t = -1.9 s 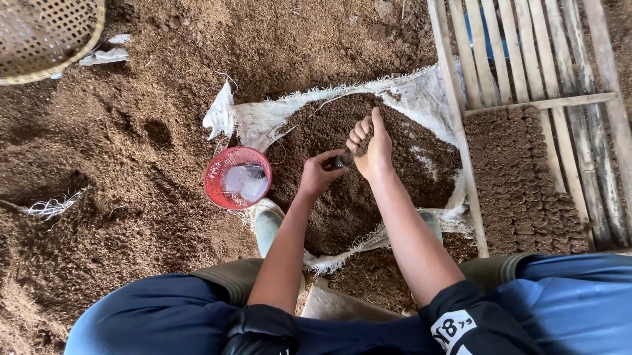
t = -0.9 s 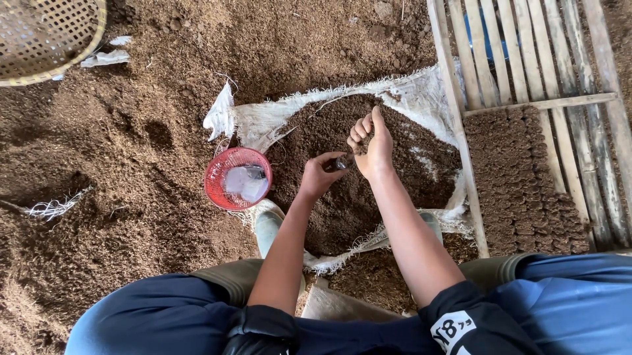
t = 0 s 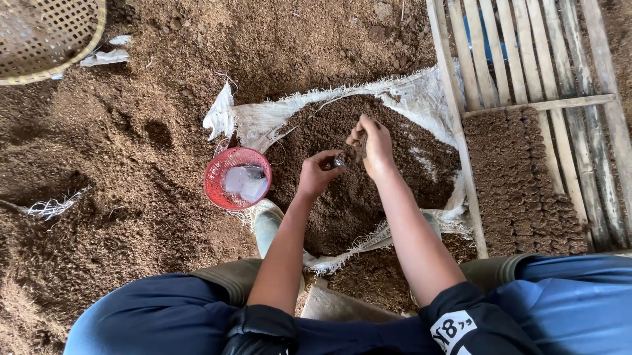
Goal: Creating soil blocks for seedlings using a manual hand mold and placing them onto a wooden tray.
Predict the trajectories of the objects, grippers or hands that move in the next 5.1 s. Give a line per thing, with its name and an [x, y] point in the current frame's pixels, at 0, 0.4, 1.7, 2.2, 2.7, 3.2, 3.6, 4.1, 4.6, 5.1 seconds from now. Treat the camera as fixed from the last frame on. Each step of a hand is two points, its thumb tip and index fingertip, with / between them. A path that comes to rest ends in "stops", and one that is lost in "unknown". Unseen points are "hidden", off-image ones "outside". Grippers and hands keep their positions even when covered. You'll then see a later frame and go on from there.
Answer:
small soil-filled plastic seedling sleeve: [336, 162] [333, 156] [328, 125] [325, 132] [326, 130] [319, 130] [318, 132] [317, 130] [316, 130] [311, 130]
left hand: [342, 171]/[339, 154] [339, 164]/[331, 149] [327, 125]/[322, 123] [318, 130]/[320, 132] [320, 126]/[321, 126] [327, 133]/[320, 121] [323, 137]/[320, 119] [325, 137]/[320, 121] [324, 135]/[318, 120] [323, 134]/[315, 117]
right hand: [362, 114]/[360, 131] [333, 155]/[340, 145] [325, 131]/[331, 125] [322, 132]/[327, 131] [325, 127]/[326, 128] [314, 126]/[321, 124] [319, 121]/[325, 122] [321, 117]/[323, 115] [345, 140]/[344, 143] [322, 201]/[323, 188]

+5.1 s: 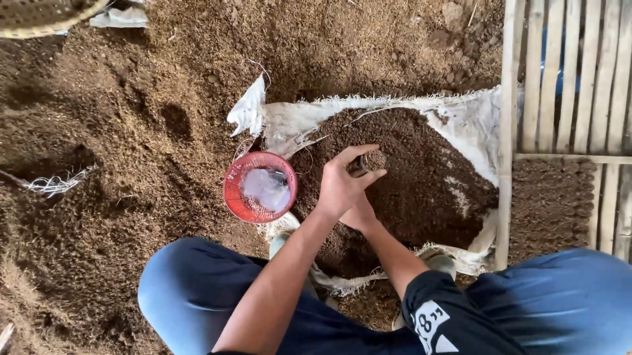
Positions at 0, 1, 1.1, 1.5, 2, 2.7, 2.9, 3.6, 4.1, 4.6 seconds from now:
small soil-filled plastic seedling sleeve: [368, 162] [398, 172] [399, 172] [396, 172] [394, 169] [390, 168] [393, 166] [389, 159] [391, 157] [392, 151]
left hand: [384, 172]/[377, 145] [407, 187]/[408, 157] [408, 186]/[408, 158] [406, 185]/[406, 155] [403, 181]/[402, 156] [407, 176]/[395, 156] [406, 176]/[398, 152] [403, 169]/[397, 142] [401, 168]/[395, 143] [396, 163]/[391, 139]
right hand: [346, 205]/[348, 189] [460, 94]/[449, 120] [460, 99]/[447, 125] [460, 99]/[444, 131] [461, 106]/[448, 137] [411, 137]/[418, 118] [393, 154]/[397, 141] [395, 148]/[395, 141] [387, 162]/[396, 142] [387, 158]/[392, 141]

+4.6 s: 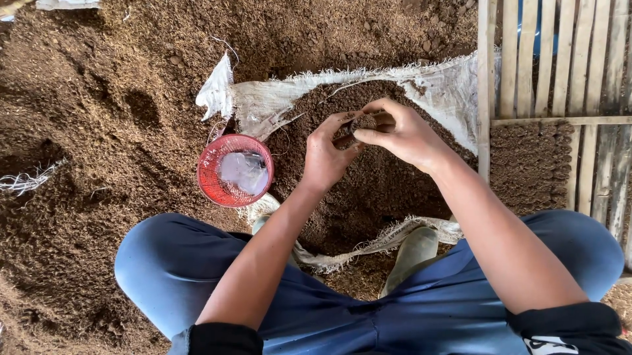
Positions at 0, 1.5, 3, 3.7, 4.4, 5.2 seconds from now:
small soil-filled plastic seedling sleeve: [359, 126] [356, 126] [591, 200] [578, 195] [570, 196] [562, 197]
left hand: [365, 138]/[358, 115] [362, 135]/[352, 113] [267, 188]/[267, 170] [253, 193]/[251, 176] [252, 198]/[251, 182] [251, 197]/[252, 183]
right hand: [352, 131]/[358, 116] [363, 143]/[358, 113] [581, 205]/[582, 197] [577, 204]/[575, 187] [579, 199]/[568, 191] [572, 198]/[561, 192]

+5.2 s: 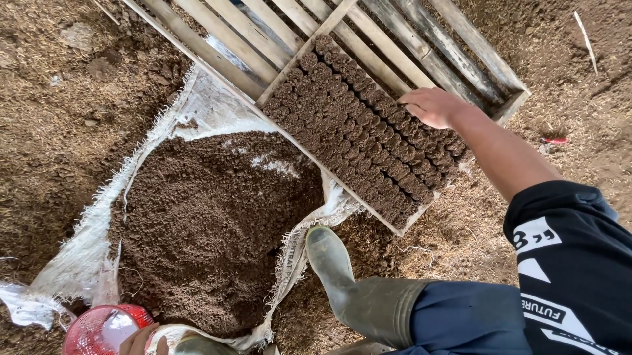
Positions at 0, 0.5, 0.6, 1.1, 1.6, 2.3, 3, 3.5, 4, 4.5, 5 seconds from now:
small clear plastic seedling sleeve: hidden hidden hidden hidden hidden hidden hidden outside outside outside [91, 329]
left hand: [165, 343]/[158, 330] [164, 344]/[156, 329] [163, 345]/[155, 330] [101, 306]/[108, 312] [128, 334]/[125, 327] [137, 335]/[137, 334] outside outside outside outside [86, 326]/[90, 314]
right hand: [405, 106]/[400, 101] [404, 107]/[399, 103] [403, 109]/[399, 104] [327, 80]/[334, 77] [140, 319]/[134, 307] outside/[125, 348] outside [120, 340]/[115, 336] [108, 342]/[113, 329] outside/[102, 345] [81, 348]/[91, 330]

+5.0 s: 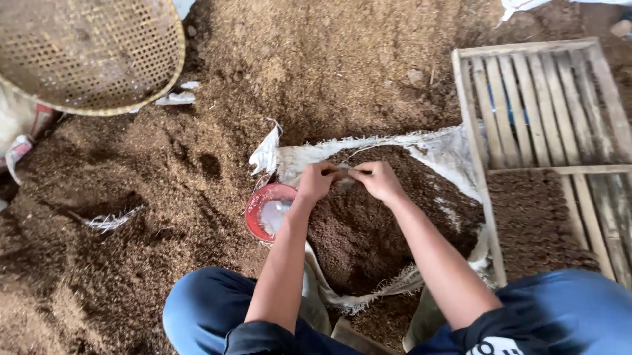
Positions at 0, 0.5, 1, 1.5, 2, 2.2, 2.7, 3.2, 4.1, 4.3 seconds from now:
small clear plastic seedling sleeve: [345, 175] [376, 151] [365, 140] [365, 137] [364, 139] [366, 143] [361, 144] [355, 147] [348, 162] [347, 160]
left hand: [336, 173]/[337, 171] [370, 155]/[372, 144] [363, 133]/[364, 133] [360, 132]/[362, 132] [355, 138]/[355, 137] [359, 141]/[360, 138] [356, 145]/[358, 145] [353, 149]/[353, 149] [341, 163]/[349, 161] [339, 162]/[347, 158]
right hand: [351, 174]/[352, 173] [388, 152]/[388, 153] [363, 138]/[364, 140] [365, 140]/[368, 141] [372, 139]/[372, 141] [370, 142]/[373, 142] [359, 146]/[366, 147] [354, 148]/[363, 152] [370, 192]/[380, 186] [348, 209]/[357, 195]

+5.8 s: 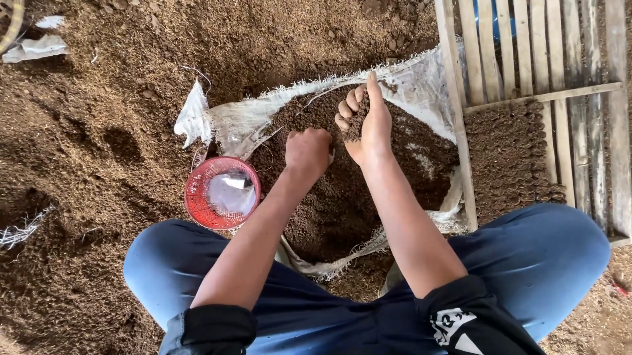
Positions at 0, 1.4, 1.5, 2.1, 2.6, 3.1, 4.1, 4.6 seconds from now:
small clear plastic seedling sleeve: [331, 148] [324, 140] [325, 137] [328, 140] [324, 135] [321, 144] [330, 143] [331, 144]
left hand: [318, 154]/[322, 157] [315, 145]/[319, 146] [316, 143]/[320, 143] [319, 137]/[320, 143] [315, 146]/[318, 137] [317, 153]/[318, 140] [326, 151]/[330, 141] [327, 149]/[326, 143]
right hand: [378, 73]/[360, 98] [334, 113]/[333, 93] [330, 138]/[330, 117] [326, 136]/[322, 125] [327, 130]/[318, 118] [320, 192]/[322, 180] [371, 71]/[359, 101] [357, 77]/[348, 101]

